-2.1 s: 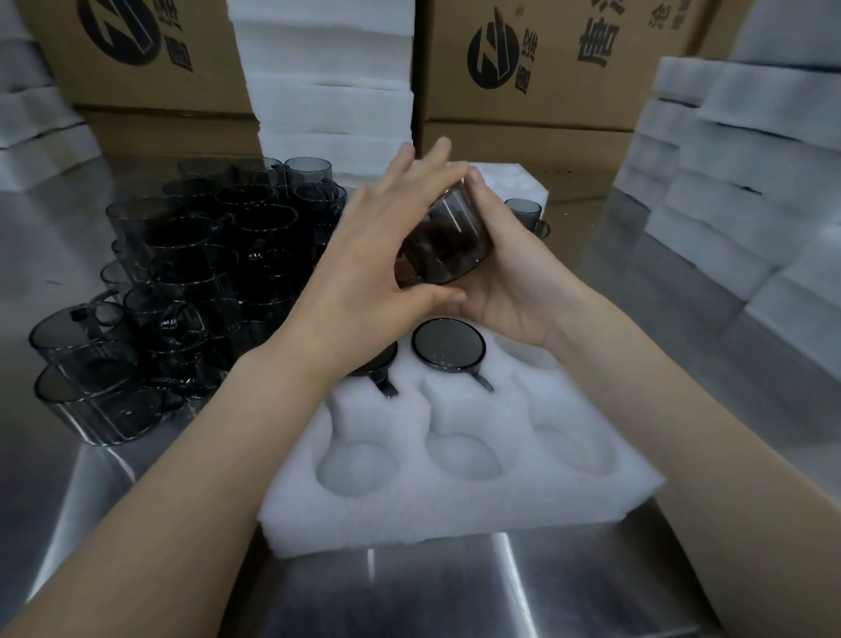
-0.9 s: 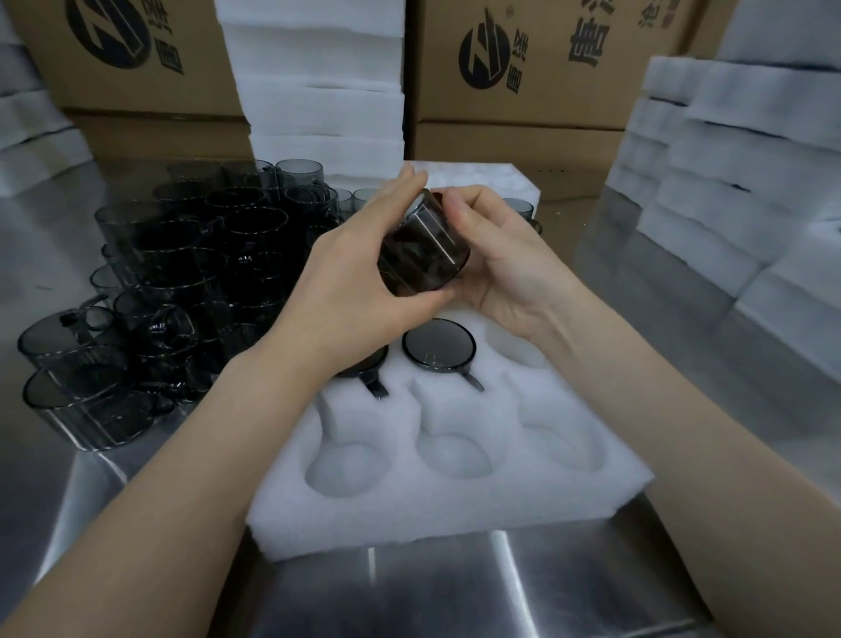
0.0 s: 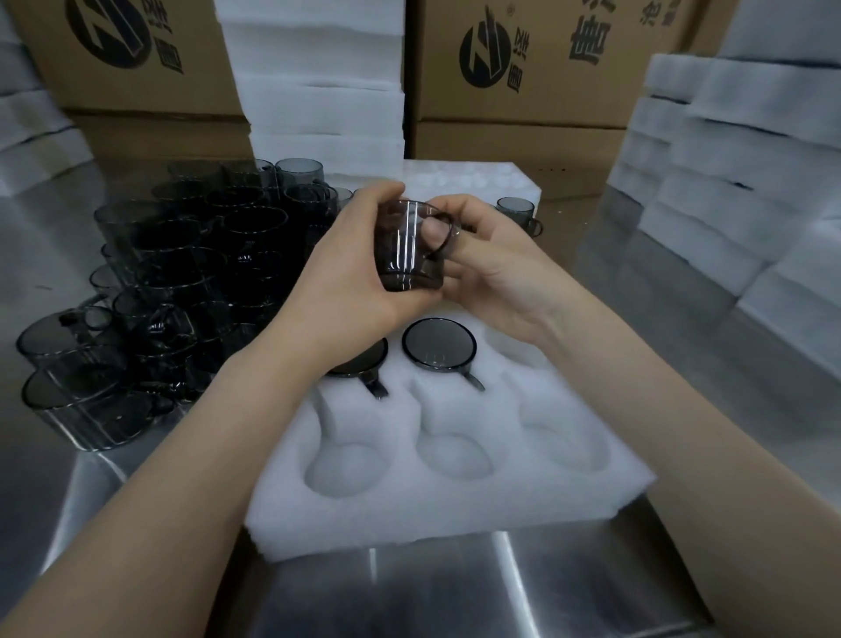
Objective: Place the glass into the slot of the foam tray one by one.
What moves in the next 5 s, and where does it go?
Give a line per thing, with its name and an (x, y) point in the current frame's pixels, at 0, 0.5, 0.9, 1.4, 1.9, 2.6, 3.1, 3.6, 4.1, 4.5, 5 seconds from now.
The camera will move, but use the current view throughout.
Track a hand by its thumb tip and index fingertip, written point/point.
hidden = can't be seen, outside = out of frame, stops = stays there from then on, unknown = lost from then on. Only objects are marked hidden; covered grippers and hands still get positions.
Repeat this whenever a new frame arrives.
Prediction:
smoky glass cup with handle: (410, 245) (402, 228) (418, 246) (398, 218) (406, 224) (478, 273) (524, 323) (520, 331) (516, 339) stops
smoky glass cup with handle: hidden hidden hidden hidden hidden hidden hidden (488, 265) (488, 265) (498, 271) (404, 234)
left hand: (441, 291)/(403, 184) (450, 280)/(409, 178) (442, 301)/(439, 175) (427, 235)/(404, 165) (440, 263)/(410, 162) (460, 318)/(461, 189) (446, 315)/(451, 300) (431, 293)/(442, 297) (415, 282)/(430, 294) (416, 286)/(432, 292) (442, 286)/(412, 207)
right hand: (426, 229)/(423, 214) (435, 212)/(402, 194) (436, 200)/(413, 233) (439, 217)/(409, 177) (433, 227)/(399, 199) (487, 262)/(458, 231) (524, 339)/(477, 309) (467, 329)/(452, 277) (468, 262)/(465, 279) (490, 273)/(503, 275) (414, 235)/(434, 219)

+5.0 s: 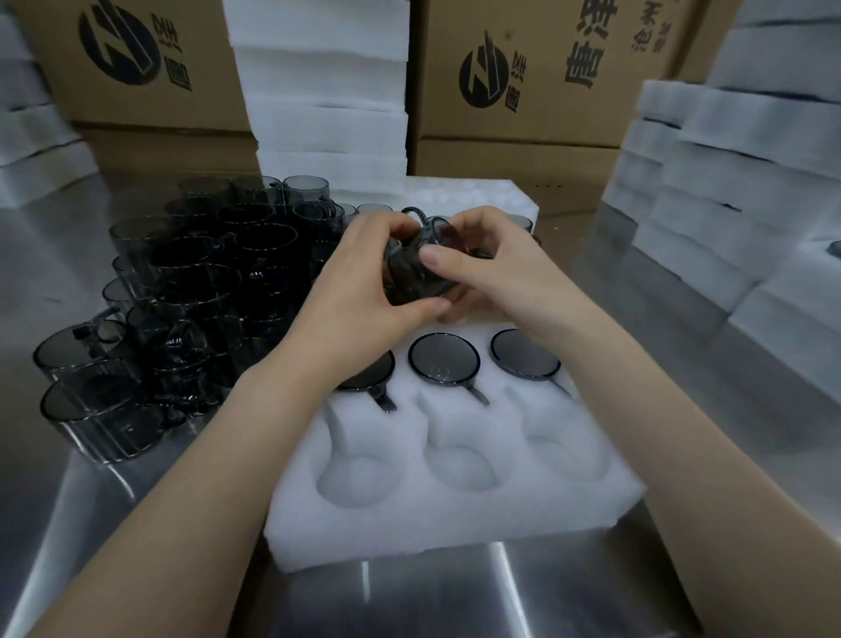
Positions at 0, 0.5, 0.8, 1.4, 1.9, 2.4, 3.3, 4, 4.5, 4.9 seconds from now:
smoky glass cup with handle: (423, 263) (422, 276) (424, 263) (414, 276) (425, 261) (427, 261) (416, 256) (402, 252) (421, 286) (411, 267)
left hand: (447, 303)/(419, 227) (449, 316)/(432, 249) (451, 301)/(431, 230) (447, 312)/(437, 241) (429, 301)/(436, 193) (450, 301)/(434, 238) (431, 299)/(418, 209) (427, 297)/(413, 206) (438, 319)/(446, 221) (421, 302)/(404, 213)
right hand: (421, 254)/(439, 238) (419, 254)/(453, 252) (460, 222)/(457, 245) (413, 258)/(460, 249) (459, 226)/(431, 224) (481, 199)/(460, 240) (460, 218)/(471, 264) (433, 246)/(427, 203) (434, 230)/(460, 254) (444, 257)/(419, 221)

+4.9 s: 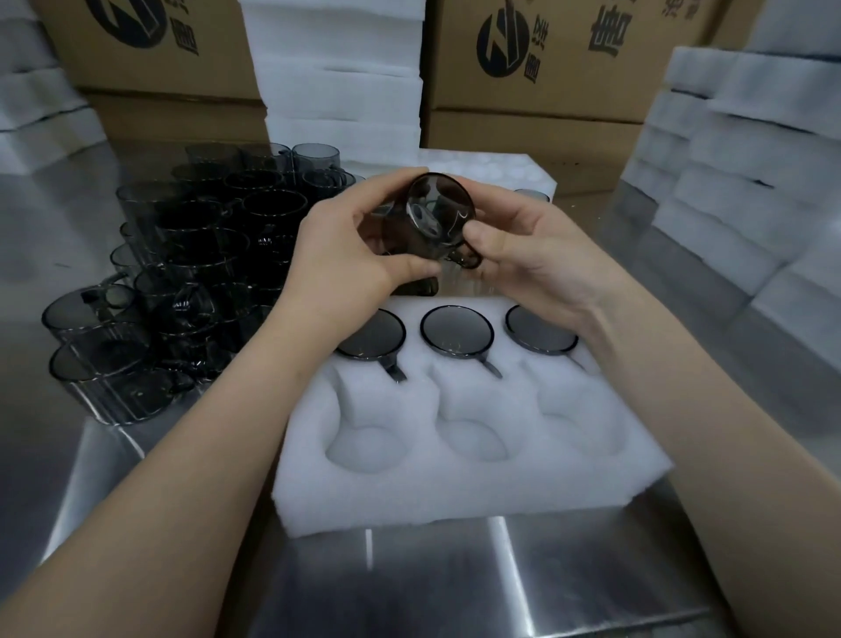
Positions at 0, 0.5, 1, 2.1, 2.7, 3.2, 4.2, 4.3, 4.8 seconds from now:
smoky glass cup with handle: (431, 218) (442, 239) (458, 212) (444, 233) (454, 230) (463, 242) (455, 243) (460, 250) (441, 224)
left hand: (435, 273)/(419, 179) (452, 290)/(453, 190) (457, 247)/(430, 145) (473, 262)/(469, 196) (469, 283)/(458, 147) (480, 296)/(485, 179) (463, 299)/(458, 157) (463, 308)/(470, 170) (487, 255)/(460, 159)
right hand: (460, 225)/(435, 187) (457, 194)/(484, 222) (474, 172)/(456, 194) (457, 192)/(433, 163) (472, 168)/(419, 206) (473, 179)/(435, 204) (461, 202)/(469, 194) (468, 199)/(480, 201) (473, 192)/(473, 204)

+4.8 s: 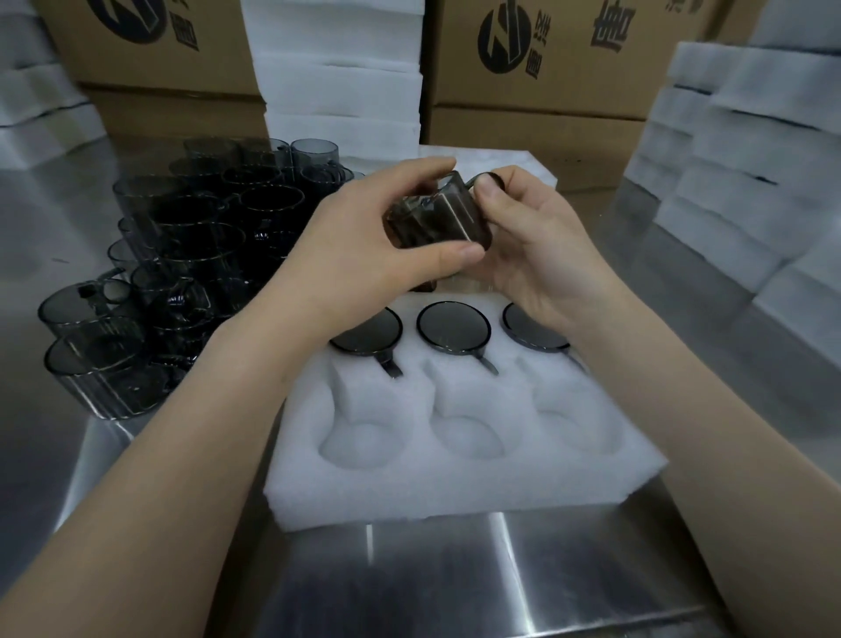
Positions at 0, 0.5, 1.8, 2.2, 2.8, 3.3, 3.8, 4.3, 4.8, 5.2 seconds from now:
smoky glass cup with handle: (439, 220) (397, 258) (356, 400) (360, 404) (355, 423) (356, 424) (372, 366) stops
smoky glass cup with handle: hidden hidden (405, 255) (405, 255) (405, 255) (405, 255) (411, 262) (445, 211) stops
white six-slot foam tray: (457, 403) (457, 403) (457, 403) (457, 403) (457, 403) (457, 403) (457, 403) (458, 365) (456, 357) (456, 357)
left hand: (483, 251)/(457, 154) (479, 292)/(405, 221) (380, 319)/(397, 297) (375, 314)/(394, 287) (383, 301)/(399, 293) (384, 299)/(397, 296) (378, 293)/(398, 287) (380, 272)/(398, 270) (463, 256)/(437, 182) (460, 249)/(451, 178)
right hand: (470, 187)/(470, 200) (436, 249)/(392, 224) (364, 436)/(310, 350) (359, 449)/(311, 367) (352, 493)/(313, 404) (344, 464)/(311, 405) (416, 267)/(415, 258) (453, 203)/(459, 218) (460, 207)/(456, 181) (430, 228)/(472, 193)

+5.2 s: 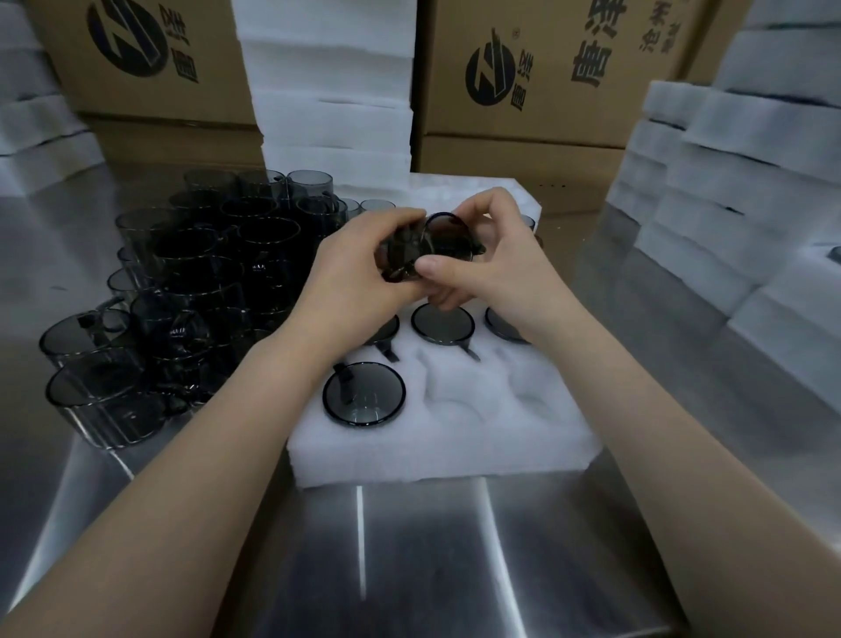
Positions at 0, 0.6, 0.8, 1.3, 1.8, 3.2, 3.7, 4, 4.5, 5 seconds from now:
smoky glass cup with handle: (428, 247) (429, 236) (422, 237) (440, 261) (409, 230) (438, 259) (413, 224) (395, 217) (414, 226) (439, 231)
left hand: (448, 280)/(438, 214) (429, 275)/(420, 206) (425, 270)/(413, 206) (457, 298)/(450, 224) (422, 272)/(405, 196) (456, 305)/(444, 224) (430, 262)/(407, 198) (404, 218)/(405, 217) (432, 248)/(417, 206) (437, 239)/(414, 190)
right hand: (419, 260)/(459, 227) (459, 229)/(450, 216) (441, 254)/(442, 218) (457, 201)/(469, 234) (449, 228)/(425, 202) (461, 209)/(460, 232) (451, 213)/(451, 267) (451, 229)/(422, 239) (464, 190)/(474, 273) (447, 208)/(417, 208)

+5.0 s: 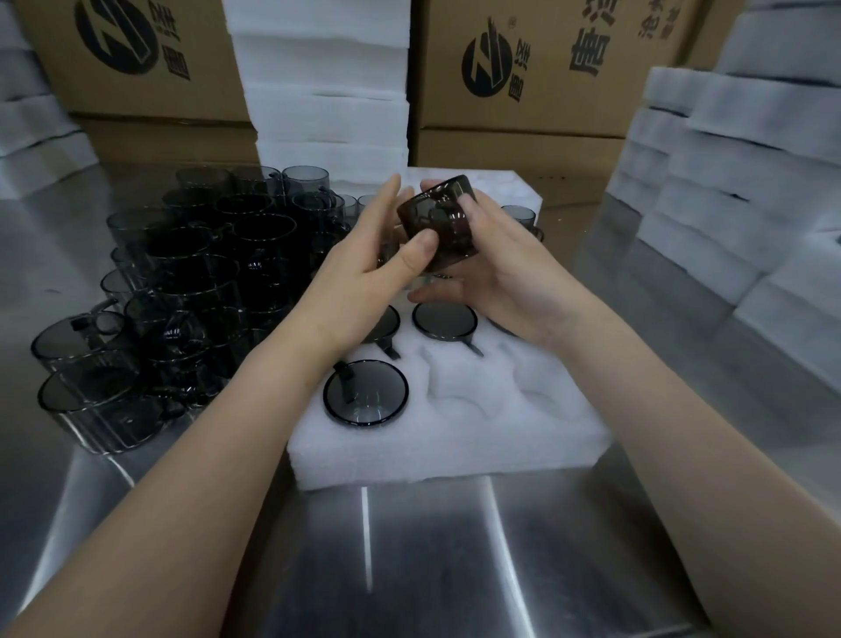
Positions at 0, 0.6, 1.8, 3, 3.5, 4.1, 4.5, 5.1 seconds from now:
smoky glass cup with handle: (439, 224) (436, 241) (458, 240) (426, 239) (460, 340) (446, 388) (464, 388) (464, 388)
left hand: (437, 232)/(412, 182) (451, 281)/(439, 190) (443, 289)/(456, 189) (424, 227)/(407, 167) (386, 241)/(410, 248) (390, 242)/(411, 254) stops
right hand: (447, 199)/(416, 201) (462, 194)/(427, 188) (465, 186)/(420, 208) (447, 213)/(431, 198) (421, 302)/(396, 299) (389, 387)/(398, 310) (431, 280)/(414, 302) (492, 258)/(490, 258)

